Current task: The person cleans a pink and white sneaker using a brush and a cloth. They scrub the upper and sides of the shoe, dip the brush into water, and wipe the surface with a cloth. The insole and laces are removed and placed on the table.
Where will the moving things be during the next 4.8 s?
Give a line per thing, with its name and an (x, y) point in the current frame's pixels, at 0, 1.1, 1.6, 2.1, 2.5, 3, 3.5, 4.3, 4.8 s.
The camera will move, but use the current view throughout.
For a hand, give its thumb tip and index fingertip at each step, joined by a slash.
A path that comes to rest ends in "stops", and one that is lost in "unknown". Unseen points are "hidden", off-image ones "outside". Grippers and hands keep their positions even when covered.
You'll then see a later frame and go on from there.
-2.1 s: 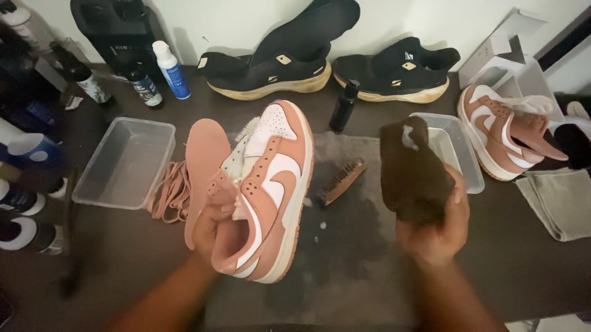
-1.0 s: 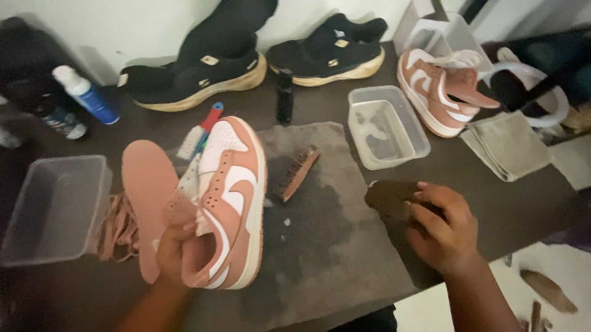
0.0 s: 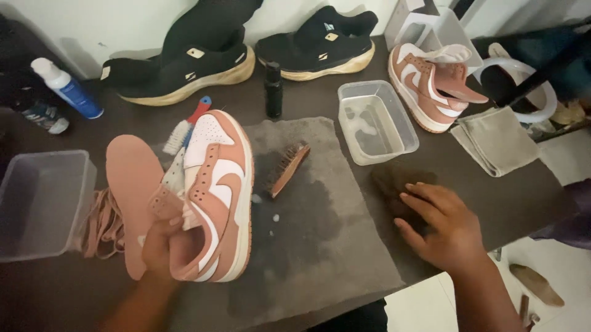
dark brown cloth: (403, 192) (391, 194) stops
wooden shoe brush: (288, 171) (288, 171) (285, 170) (286, 173) (289, 182) (300, 175) (384, 102) (371, 125) (371, 125)
left hand: (176, 218)/(190, 195) (187, 215)/(205, 190) (184, 209)/(203, 186) (176, 206)/(193, 182) (169, 203)/(191, 182) (170, 202)/(192, 192) (171, 207)/(199, 182) (182, 210)/(203, 187) (180, 211)/(200, 183)
right hand: (396, 220)/(403, 197) (339, 220)/(349, 190) (262, 209)/(289, 149) (271, 210)/(285, 151) (279, 223)/(284, 164) (287, 213)/(299, 145) (377, 135)/(385, 71) (364, 149)/(360, 102) (366, 150)/(358, 105)

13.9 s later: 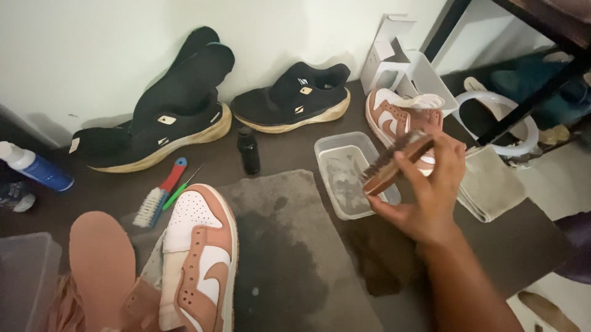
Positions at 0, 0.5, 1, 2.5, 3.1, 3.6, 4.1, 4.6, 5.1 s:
pink and white sneaker: hidden hidden hidden (204, 303) (203, 294) (204, 287) (201, 283) (198, 285) (196, 289)
wooden shoe brush: (397, 162) (401, 169) (384, 161) (251, 326) (246, 283) (276, 269) (267, 300) (266, 309) (253, 329)
right hand: (368, 193)/(394, 155) (371, 201)/(408, 161) (364, 192)/(384, 150) outside/(244, 311) outside (234, 288)/(229, 271) (279, 324)/(268, 318) outside/(265, 325) outside

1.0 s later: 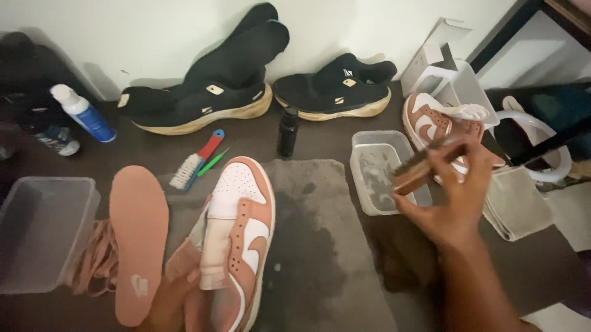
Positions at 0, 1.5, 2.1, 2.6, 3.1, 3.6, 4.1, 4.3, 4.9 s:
pink and white sneaker: hidden (240, 267) (237, 259) (236, 254) (232, 249) (230, 250) (228, 254) (227, 258) (223, 251)
wooden shoe brush: (428, 163) (279, 297) (283, 255) (296, 251) (284, 279) (282, 286) (271, 302) outside (268, 279)
right hand: (399, 190)/(433, 152) outside/(276, 281) (263, 326)/(267, 307) (253, 261)/(251, 245) (290, 303)/(284, 295) (283, 313)/(280, 301) outside outside outside/(261, 285)

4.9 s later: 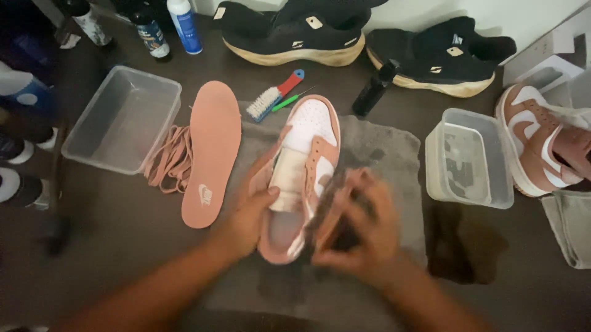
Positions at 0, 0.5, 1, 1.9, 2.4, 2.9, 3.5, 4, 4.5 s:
pink and white sneaker: (297, 179) (301, 181) (305, 181) (320, 194) (320, 204) (323, 202) (326, 208) (330, 210) (338, 212)
wooden shoe brush: (331, 218) (336, 209) (344, 193) (328, 255) (336, 245) (336, 234) (365, 203) (368, 205) (383, 191)
left hand: (280, 191)/(286, 148) (282, 197)/(285, 152) (287, 199)/(286, 155) (298, 218)/(300, 162) (301, 228)/(308, 168) (304, 229)/(310, 169) (304, 236)/(315, 172) (313, 242)/(322, 176) (326, 250)/(326, 180)
right hand: (311, 278)/(327, 219) (316, 273)/(338, 206) (320, 259)/(342, 201) (328, 301)/(336, 230) (336, 292)/(347, 220) (327, 274)/(353, 212) (340, 239)/(374, 188) (347, 239)/(379, 191) (357, 229)/(386, 186)

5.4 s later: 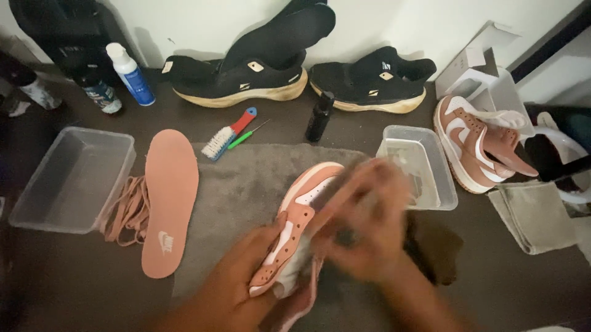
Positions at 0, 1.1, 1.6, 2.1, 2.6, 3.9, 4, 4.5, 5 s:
pink and white sneaker: (295, 242) (282, 239) (276, 236) (274, 238) (270, 232) (266, 245) (264, 249) (266, 248) (267, 244)
wooden shoe brush: (340, 200) (340, 200) (320, 230) (292, 280) (289, 268) (299, 237) (286, 259) (301, 230) (275, 287)
left hand: (296, 272)/(308, 232) (265, 265)/(273, 207) (254, 258)/(271, 199) (249, 247)/(265, 244) (244, 243)/(262, 233) (240, 254)/(265, 209) (243, 255)/(268, 211) (241, 257)/(266, 208) (236, 253)/(264, 207)
right hand: (319, 230)/(343, 191) (324, 249)/(341, 200) (312, 279)/(327, 224) (296, 323)/(294, 273) (283, 301)/(290, 273) (292, 298)/(291, 257) (291, 298)/(289, 252) (286, 281)/(292, 260) (286, 324)/(273, 286)

